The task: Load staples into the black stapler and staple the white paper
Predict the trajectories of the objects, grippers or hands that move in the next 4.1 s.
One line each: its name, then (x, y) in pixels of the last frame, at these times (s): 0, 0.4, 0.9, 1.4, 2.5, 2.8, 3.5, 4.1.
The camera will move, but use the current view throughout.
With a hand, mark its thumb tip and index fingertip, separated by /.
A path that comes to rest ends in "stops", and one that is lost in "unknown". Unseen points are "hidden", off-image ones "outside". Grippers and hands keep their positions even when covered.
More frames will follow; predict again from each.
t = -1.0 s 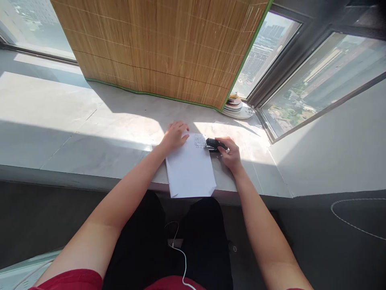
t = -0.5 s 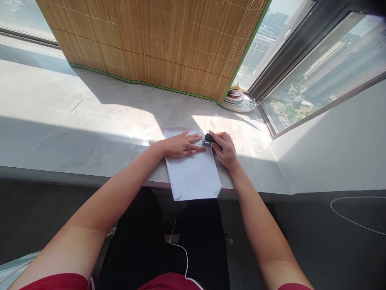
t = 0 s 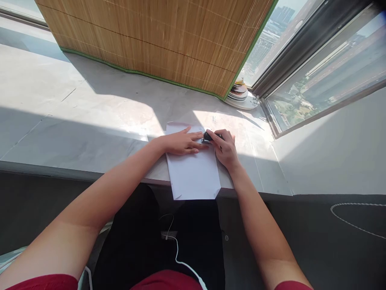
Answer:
black stapler: (209, 138) (208, 138) (213, 137) (219, 134) (174, 129) (179, 132) (200, 134) (210, 136)
white paper sheets: (193, 164) (193, 164) (193, 164) (193, 164) (193, 164) (193, 164) (206, 164) (214, 161)
left hand: (197, 152)/(208, 151) (198, 152)/(208, 151) (196, 152)/(207, 150) (189, 141)/(197, 134) (123, 124)/(120, 117) stops
right hand: (213, 140)/(205, 131) (211, 141)/(202, 131) (217, 139)/(208, 130) (222, 136)/(223, 124) (173, 134)/(171, 120) (215, 134)/(213, 145) (201, 139)/(200, 130) (220, 129)/(218, 130)

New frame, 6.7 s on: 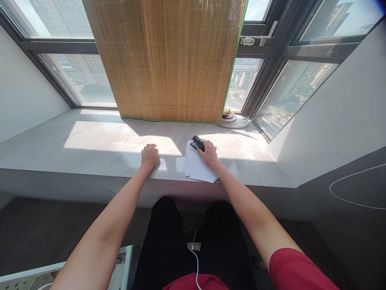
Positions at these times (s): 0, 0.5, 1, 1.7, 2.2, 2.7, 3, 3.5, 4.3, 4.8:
black stapler: (198, 144) (202, 161) (202, 160) (199, 158) (170, 162) (199, 157) stops
left hand: (157, 150)/(158, 147) (188, 165)/(187, 156) (189, 166)/(187, 158) (178, 154)/(180, 149) (157, 149)/(165, 145) (156, 151)/(163, 145) (156, 150)/(163, 146) (159, 151)/(165, 146) (166, 150)/(168, 154) (169, 150)/(169, 156)
right hand: (198, 148)/(200, 146) (206, 162)/(202, 156) (207, 161)/(209, 159) (199, 160)/(199, 156) (174, 165)/(167, 166) (199, 158)/(204, 156) (183, 160)/(183, 160) (162, 159)/(159, 159) (168, 164)/(162, 164) (169, 165)/(165, 165)

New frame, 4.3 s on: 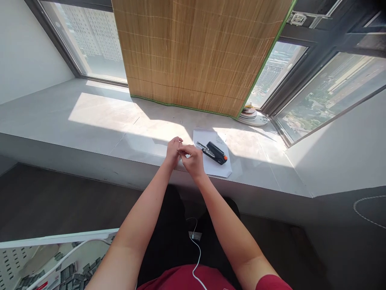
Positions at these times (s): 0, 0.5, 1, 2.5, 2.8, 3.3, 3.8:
left hand: (180, 138)/(182, 142) (183, 138)/(182, 144) (183, 138)/(183, 144) (185, 128)/(186, 129) (182, 126)/(183, 127) (186, 128)/(187, 124) (183, 131)/(186, 132)
right hand: (181, 153)/(176, 152) (184, 154)/(179, 154) (182, 157)/(178, 156) (235, 143)/(233, 144) stops

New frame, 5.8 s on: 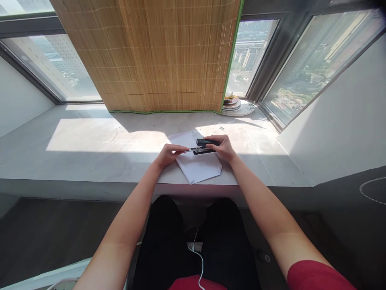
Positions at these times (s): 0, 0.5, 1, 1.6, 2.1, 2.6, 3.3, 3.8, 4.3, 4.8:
black stapler: (206, 146) (195, 151) (221, 132) (211, 139) (208, 141) (207, 142) (206, 143) (219, 137) (197, 142) (224, 149)
white paper sheets: (195, 159) (195, 159) (196, 157) (196, 161) (194, 161) (194, 161) (194, 161) (194, 161) (193, 162) (227, 166)
left hand: (186, 151)/(188, 151) (186, 152)/(183, 149) (185, 133)/(185, 134) (190, 134)/(192, 135) (205, 154)/(208, 144) (205, 153)/(207, 144) (205, 153)/(208, 142) (202, 151)/(206, 137) (162, 140)/(163, 137) (137, 147)/(133, 142)
right hand: (204, 145)/(202, 140) (194, 152)/(191, 146) (225, 131)/(220, 126) (212, 140)/(205, 135) (208, 141)/(200, 134) (208, 142)/(198, 135) (207, 144)/(197, 140) (217, 137)/(215, 131) (197, 141)/(200, 143) (222, 148)/(224, 151)

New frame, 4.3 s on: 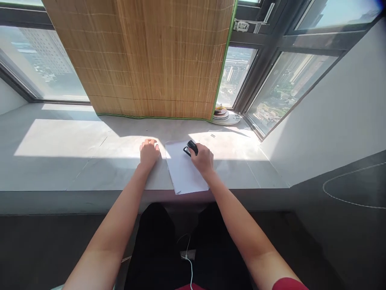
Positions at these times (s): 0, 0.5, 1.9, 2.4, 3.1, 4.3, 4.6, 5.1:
black stapler: (191, 148) (216, 155) (160, 156) (160, 156) (180, 152) (199, 160) stops
white paper sheets: (188, 168) (219, 172) (160, 168) (161, 167) (182, 167) (193, 165) stops
left hand: (156, 146)/(157, 143) (130, 153)/(125, 148) (129, 153)/(125, 148) (130, 153)/(126, 148) (129, 153)/(126, 149) (178, 165)/(182, 159) (176, 163)/(181, 158) (172, 158)/(178, 155)
right hand: (191, 148)/(194, 149) (214, 155)/(215, 157) (155, 141)/(154, 135) (198, 142)/(199, 145) (182, 160)/(183, 156) (203, 164)/(201, 155) (209, 164)/(209, 161) (204, 164)/(205, 155)

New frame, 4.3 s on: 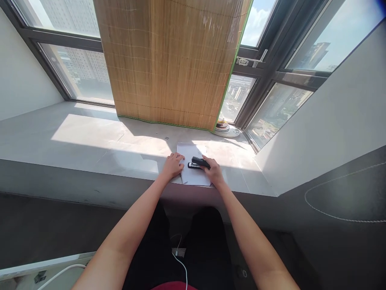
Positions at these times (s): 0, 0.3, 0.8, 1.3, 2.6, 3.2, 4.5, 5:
black stapler: (200, 164) (201, 163) (200, 163) (174, 161) (199, 165) stops
silver staple strip: (167, 138) (167, 138) (167, 138) (167, 138) (167, 138) (167, 138) (172, 148) (183, 158)
silver staple strip: hidden hidden hidden hidden (183, 164) (218, 145) stops
left hand: (180, 164)/(184, 160) (179, 163)/(184, 159) (176, 157)/(182, 156) (160, 151)/(168, 148) (176, 155)/(181, 154) (166, 161)/(164, 155) (172, 149)/(176, 147) (185, 156)/(185, 153)
right hand: (202, 166)/(201, 158) (207, 166)/(207, 164) (203, 165)/(205, 158) (178, 166)/(170, 163) (186, 167)/(183, 165) (219, 146)/(218, 146) (216, 159)/(215, 160) (199, 167)/(197, 159)

